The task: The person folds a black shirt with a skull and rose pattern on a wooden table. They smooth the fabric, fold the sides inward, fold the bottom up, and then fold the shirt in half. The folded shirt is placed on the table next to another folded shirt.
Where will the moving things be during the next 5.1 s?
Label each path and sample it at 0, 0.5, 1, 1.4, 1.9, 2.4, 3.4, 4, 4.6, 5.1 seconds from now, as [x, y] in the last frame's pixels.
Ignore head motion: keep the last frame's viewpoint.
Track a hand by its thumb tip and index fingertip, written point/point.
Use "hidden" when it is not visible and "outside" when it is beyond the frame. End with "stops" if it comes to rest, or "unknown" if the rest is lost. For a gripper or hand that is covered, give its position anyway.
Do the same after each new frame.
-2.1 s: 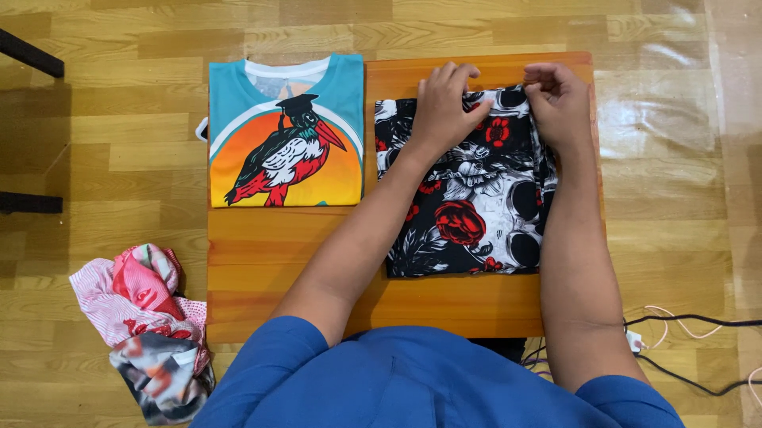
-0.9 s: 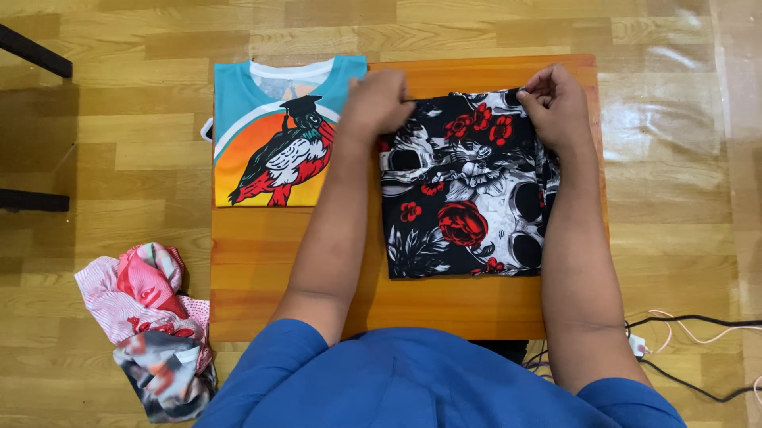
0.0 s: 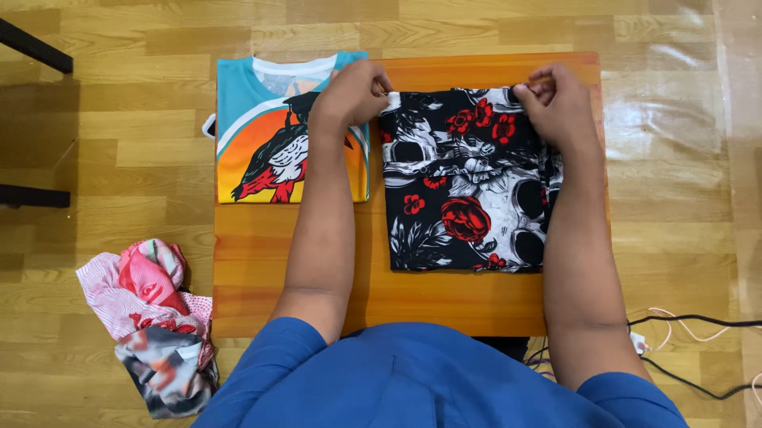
black skull and rose print shirt: [473, 181] [471, 160] [492, 164] [449, 236] [451, 235] [450, 244] [448, 246] [456, 248] [473, 242] [440, 271]
left hand: [385, 98]/[387, 96] [401, 65]/[390, 68] [381, 239]/[398, 231] [387, 288]/[389, 288] [436, 288]/[434, 243] [436, 340]/[431, 255] [391, 264]/[383, 252] [408, 254]/[372, 226] [410, 203]/[427, 201] [367, 235]/[370, 222]
right hand: [519, 88]/[530, 83] [528, 93]/[538, 101] [625, 186]/[610, 189] [578, 263]/[559, 243] [445, 259]/[464, 222] [439, 266]/[462, 222] [440, 270]/[463, 227] [442, 345]/[393, 342] [459, 290]/[433, 285] [503, 347]/[498, 329]

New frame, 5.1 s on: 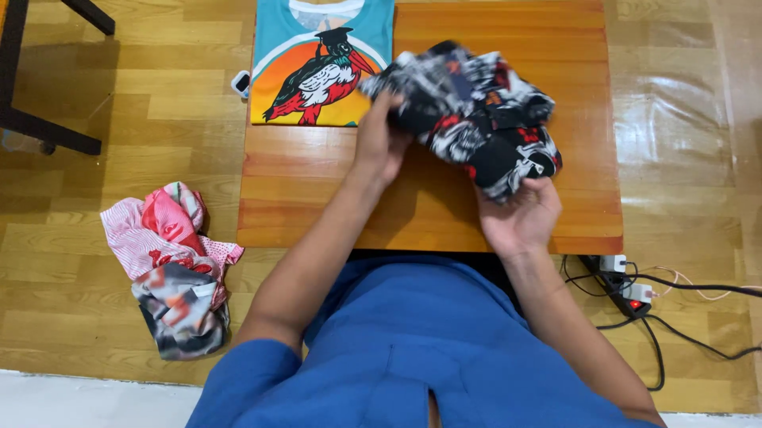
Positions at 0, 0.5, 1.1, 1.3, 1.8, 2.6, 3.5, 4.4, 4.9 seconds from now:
black skull and rose print shirt: [470, 117] [454, 162] [463, 159] [465, 157] [460, 161] [456, 174] [459, 144] [461, 133] [462, 134]
left hand: [408, 90]/[407, 91] [349, 195]/[358, 211] [368, 107]/[396, 146] [401, 116]/[384, 136] [379, 189]/[367, 183] [375, 141]/[357, 162] [395, 86]/[381, 61] [446, 179]/[446, 134] [441, 187]/[416, 126]
right hand: [526, 174]/[521, 162] [570, 168]/[551, 167] [545, 144]/[566, 137] [552, 138]/[574, 130] [539, 171]/[564, 159] [535, 145]/[560, 142] [555, 105]/[574, 86] [446, 163]/[468, 123] [444, 166]/[471, 123]

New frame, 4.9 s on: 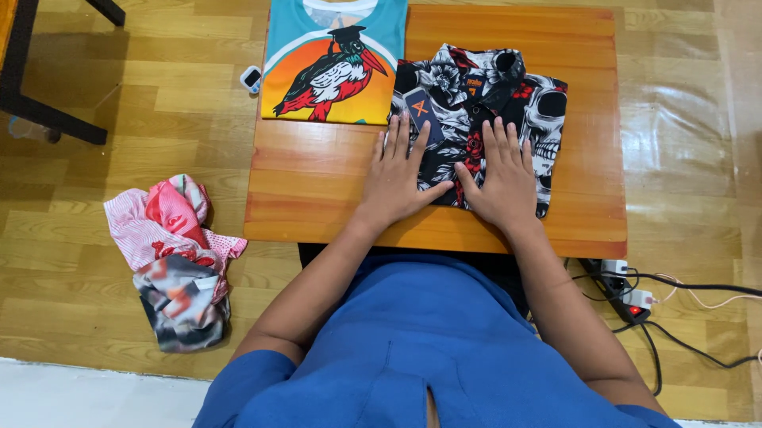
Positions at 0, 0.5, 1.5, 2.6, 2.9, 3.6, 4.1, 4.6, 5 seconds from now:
black skull and rose print shirt: [475, 133] [476, 133] [477, 131] [483, 161] [480, 160] [481, 158] stops
left hand: [452, 185]/[430, 124] [457, 195]/[429, 122] [397, 99]/[396, 102] [414, 153]/[395, 167] [457, 148]/[434, 106] [446, 78]/[433, 75] [439, 70]/[434, 79] [445, 75]/[428, 89] [436, 83]/[428, 88]
right hand: [457, 164]/[484, 123] [461, 160]/[488, 126] [576, 124]/[577, 124] [565, 160]/[587, 148] [501, 134]/[523, 107] [464, 48]/[463, 34] [442, 74]/[438, 68] [445, 71]/[449, 72] [449, 64]/[453, 67]

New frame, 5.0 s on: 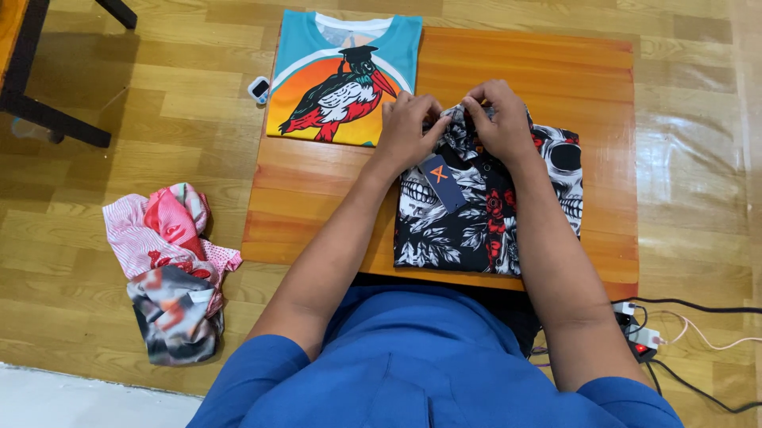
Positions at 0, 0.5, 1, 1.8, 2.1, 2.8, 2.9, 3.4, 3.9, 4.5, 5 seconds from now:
left hand: [448, 116]/[440, 121] [453, 108]/[439, 99] [463, 103]/[456, 104] [473, 106]/[470, 105] [467, 100]/[464, 105] [463, 80]/[448, 101] [463, 80]/[448, 100] [510, 122]/[504, 125] [503, 150]/[487, 154] [512, 166]/[525, 140] [522, 245]/[523, 200]
right hand: [464, 98]/[468, 100] [535, 80]/[533, 78] [502, 99]/[503, 99] [508, 103]/[509, 103] [544, 104]/[525, 105] [530, 78]/[553, 113] [529, 79]/[554, 112] [528, 81]/[538, 104] [528, 79]/[539, 106] [526, 99]/[543, 72] [523, 97]/[540, 75]

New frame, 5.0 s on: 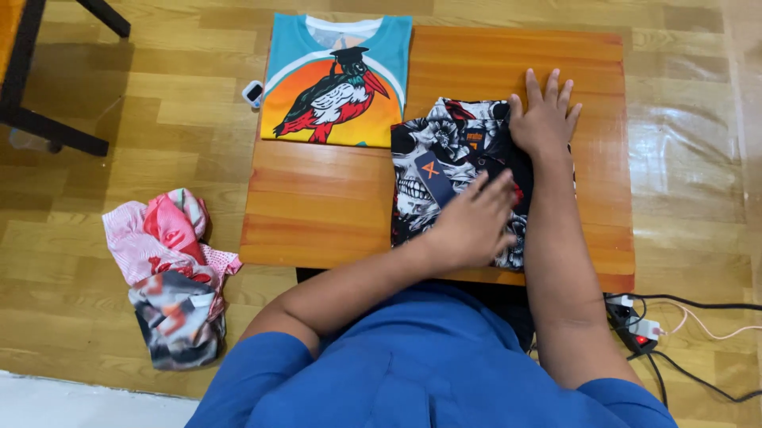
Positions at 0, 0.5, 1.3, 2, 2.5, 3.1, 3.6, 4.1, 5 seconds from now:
left hand: [518, 240]/[517, 195] [474, 263]/[464, 263] [394, 260]/[388, 252] [394, 253]/[387, 212] [403, 215]/[388, 222] [395, 217]/[383, 234] [395, 270]/[395, 231] [435, 190]/[423, 147] [395, 217]/[394, 176]
right hand: [514, 93]/[531, 70] [514, 98]/[529, 75] [378, 137]/[385, 134] [392, 173]/[384, 143] [398, 169]/[389, 144] [391, 223]/[390, 159] [393, 253]/[389, 157] [403, 233]/[397, 156] [402, 256]/[396, 151]

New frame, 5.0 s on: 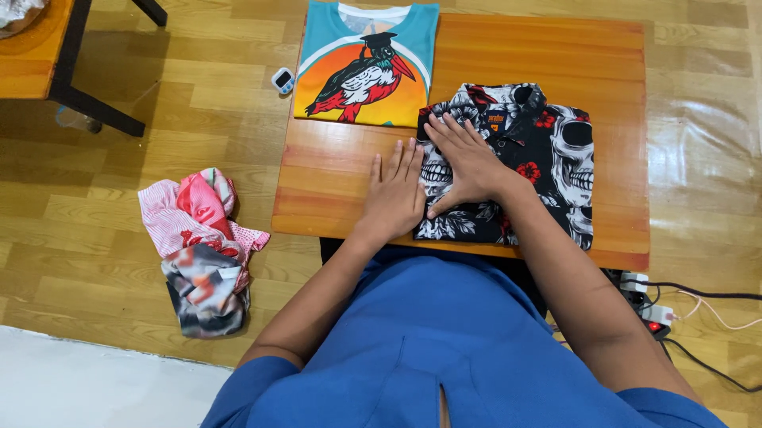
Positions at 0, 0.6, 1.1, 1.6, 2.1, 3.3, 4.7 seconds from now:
left hand: [422, 186]/[421, 149] [427, 134]/[431, 105] [422, 213]/[436, 200] [427, 193]/[420, 195] [493, 203]/[502, 158] [427, 229]/[417, 218] [434, 211]/[436, 179]
right hand: [427, 221]/[425, 125] [423, 223]/[426, 130] [424, 219]/[425, 127] [426, 205]/[425, 126] [437, 180]/[426, 141] [419, 191]/[419, 146] [426, 221]/[425, 142]

